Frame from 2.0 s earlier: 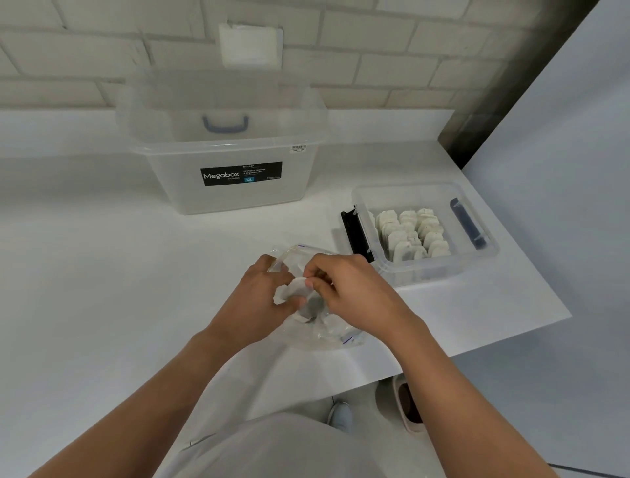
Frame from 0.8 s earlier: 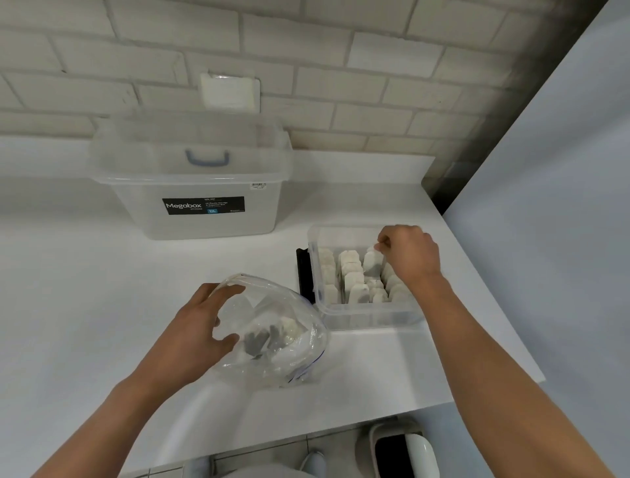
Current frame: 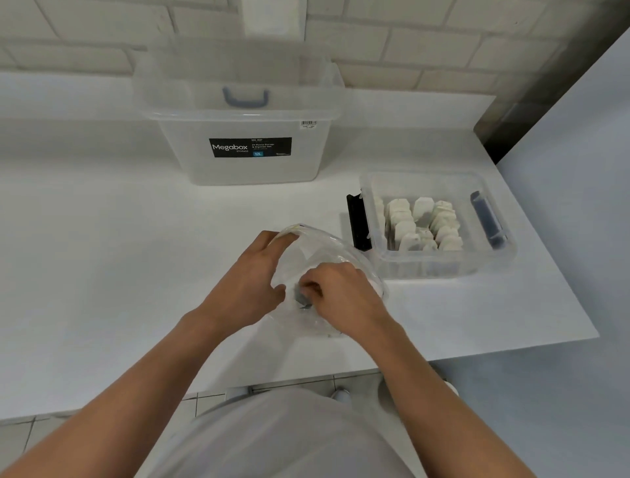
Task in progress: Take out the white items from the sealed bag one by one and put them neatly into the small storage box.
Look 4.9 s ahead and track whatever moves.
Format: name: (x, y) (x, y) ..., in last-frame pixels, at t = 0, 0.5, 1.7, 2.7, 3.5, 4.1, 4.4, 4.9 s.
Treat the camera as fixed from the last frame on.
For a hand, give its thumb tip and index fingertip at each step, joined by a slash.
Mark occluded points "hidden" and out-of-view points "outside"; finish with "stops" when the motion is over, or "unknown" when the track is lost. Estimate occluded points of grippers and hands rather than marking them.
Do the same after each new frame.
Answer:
clear plastic zip bag: (323, 276) (321, 276) (320, 277) (311, 272) (299, 287) (302, 289) (301, 292) (298, 295)
left hand: (282, 287)/(299, 231) (279, 288)/(296, 233) (299, 266)/(297, 233) (273, 277)/(291, 227) (260, 314)/(273, 240) (249, 303)/(270, 261) (240, 315)/(262, 252) (256, 323)/(265, 253)
right hand: (310, 286)/(305, 294) (292, 292)/(299, 293) (438, 191)/(430, 191) (315, 269)/(303, 269) (280, 310)/(275, 297) (293, 309)/(316, 321) (304, 323)/(320, 341) (297, 319)/(304, 302)

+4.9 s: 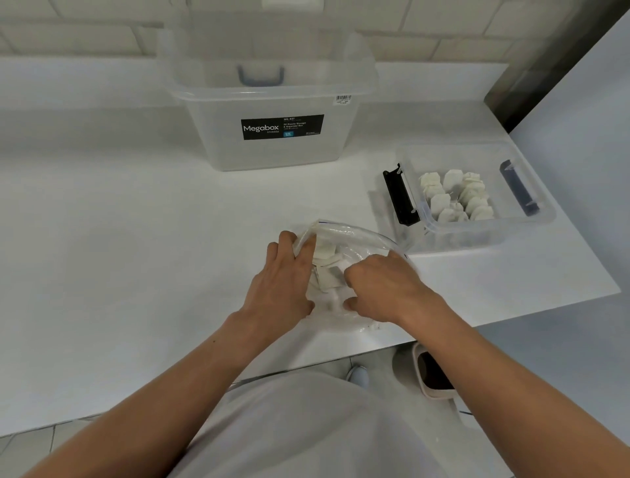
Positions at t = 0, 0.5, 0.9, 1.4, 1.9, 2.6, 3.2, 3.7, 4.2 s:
clear plastic zip bag: (346, 274) (342, 278) (348, 273) (339, 277) (344, 268) (353, 247) (354, 246) (347, 255) (340, 256)
white sachet: (331, 277) (330, 287) (336, 267) (333, 243) (343, 249) (457, 186) stops
left hand: (308, 305)/(311, 235) (317, 319)/(318, 244) (328, 310)/(319, 238) (330, 263)/(329, 259) (326, 267)/(325, 244) (332, 253)/(327, 228) (311, 262)/(318, 220) (306, 271)/(319, 223) (320, 265)/(315, 227)
right hand: (347, 298)/(350, 281) (339, 284)/(343, 279) (350, 265)/(342, 255) (334, 260)/(343, 258) (362, 241)/(357, 240) (466, 179)/(460, 180) (458, 163)/(459, 162) (346, 271)/(346, 263) (355, 241)/(346, 242)

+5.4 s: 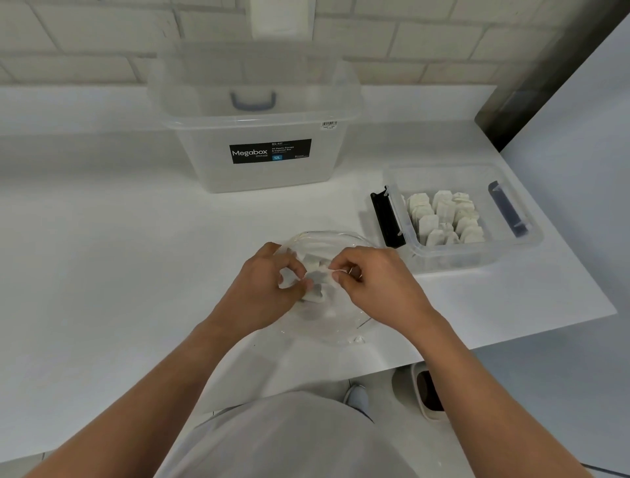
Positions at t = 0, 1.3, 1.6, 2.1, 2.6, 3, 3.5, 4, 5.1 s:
clear plastic zip bag: (325, 289) (340, 276) (344, 272) (339, 272) (341, 266) (333, 277) (336, 282) (338, 285) (343, 269)
white sachet: (318, 279) (438, 186) (473, 196) (446, 216) (449, 215) (449, 215) (449, 215) (449, 215) hidden
white sachet: hidden hidden hidden hidden hidden hidden (325, 278) (326, 271) (455, 219)
left hand: (312, 282)/(306, 277) (311, 267)/(307, 242) (315, 266)/(312, 241) (307, 273)/(310, 246) (297, 285)/(312, 237) (295, 298)/(313, 252) (318, 293)/(316, 269) (319, 284)/(321, 280) (321, 265)/(320, 251)
right hand: (340, 273)/(331, 270) (468, 178)/(459, 171) (488, 177)/(478, 182) (458, 202)/(457, 204) (339, 266)/(332, 273) (329, 282)/(320, 280) (342, 267)/(321, 265) (335, 257)/(328, 259) (471, 203)/(459, 207)

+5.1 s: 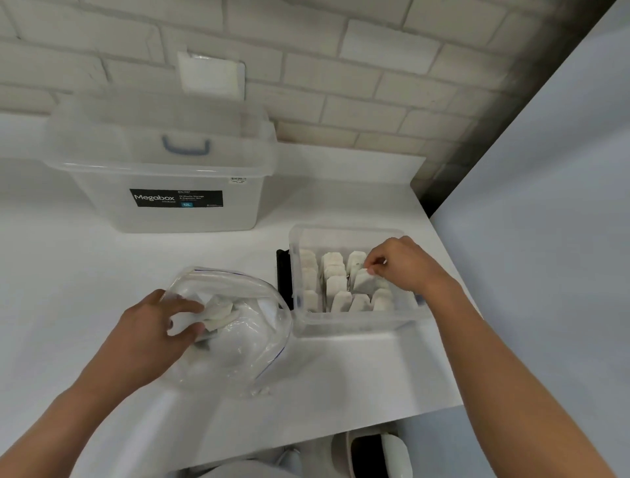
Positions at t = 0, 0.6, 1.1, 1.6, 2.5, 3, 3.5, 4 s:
clear plastic zip bag: (228, 330) (233, 327) (227, 338) (205, 340) (180, 362) (184, 355) (194, 353) (217, 350)
white sachet: hidden hidden hidden hidden (179, 335) (188, 333) (197, 336) (213, 338)
white sachet: hidden hidden hidden hidden hidden hidden (182, 316) (196, 321)
left hand: (203, 324)/(206, 308) (188, 327)/(205, 298) (164, 342)/(195, 296) (145, 342)/(175, 295) (172, 342)/(182, 323) (181, 325)/(168, 333) (185, 330)/(186, 328) (192, 327)/(190, 329)
right hand: (377, 267)/(367, 270) (336, 254)/(331, 248) (190, 346)/(198, 355) (177, 354)/(186, 325) (194, 328)/(186, 326) (198, 332)/(198, 325) (203, 335)/(213, 329) (234, 324)/(229, 325)

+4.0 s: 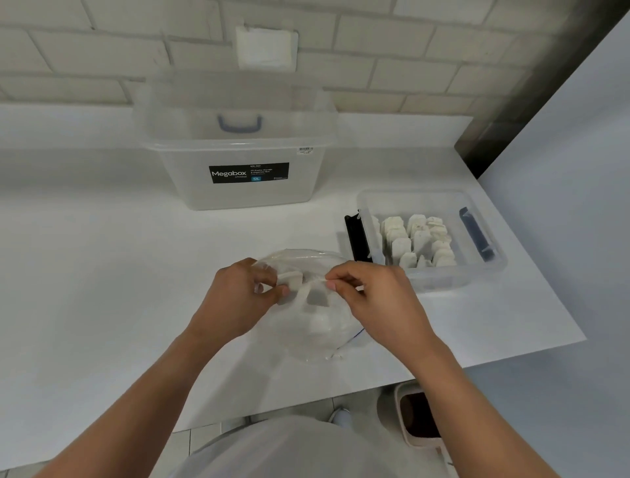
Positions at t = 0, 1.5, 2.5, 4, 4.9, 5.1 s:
clear plastic zip bag: (310, 306) (321, 299) (310, 318) (321, 289) (323, 295) (323, 294)
white sachet: (288, 281) (301, 277) (307, 298) (429, 252) (439, 254) (442, 254)
left hand: (286, 287)/(283, 288) (301, 270)/(293, 279) (294, 304)/(295, 299) (287, 282)/(299, 258) (274, 280)/(291, 255) (273, 282)/(291, 255)
right hand: (330, 280)/(325, 281) (370, 261)/(364, 254) (305, 300)/(293, 280) (446, 238)/(437, 244) (385, 233)/(378, 225) (307, 300)/(289, 301)

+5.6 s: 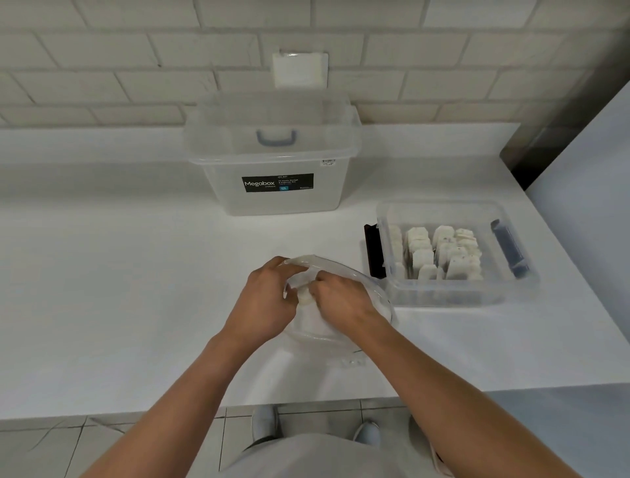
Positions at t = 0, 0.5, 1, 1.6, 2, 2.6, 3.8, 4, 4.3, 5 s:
white sachet: hidden (304, 293) (325, 289) (456, 215) (467, 266) (452, 250) hidden hidden hidden hidden
white sachet: hidden hidden hidden hidden hidden (317, 291) (310, 294) (316, 292) (323, 284) (392, 257)
left hand: (287, 290)/(309, 267) (289, 290)/(309, 266) (318, 291)/(317, 287) (315, 290)/(318, 273) (311, 287)/(319, 272) (296, 284)/(310, 258) (289, 288)/(304, 261) (301, 293)/(303, 263) (322, 295)/(320, 285) (321, 292)/(319, 270)
right hand: (325, 292)/(314, 289) (321, 293)/(311, 287) (331, 274)/(312, 276) (481, 205)/(469, 201) (484, 253)/(474, 258) (465, 238)/(466, 234) (322, 294)/(316, 288) (335, 288)/(323, 284) (328, 288)/(322, 274) (409, 239)/(404, 238)

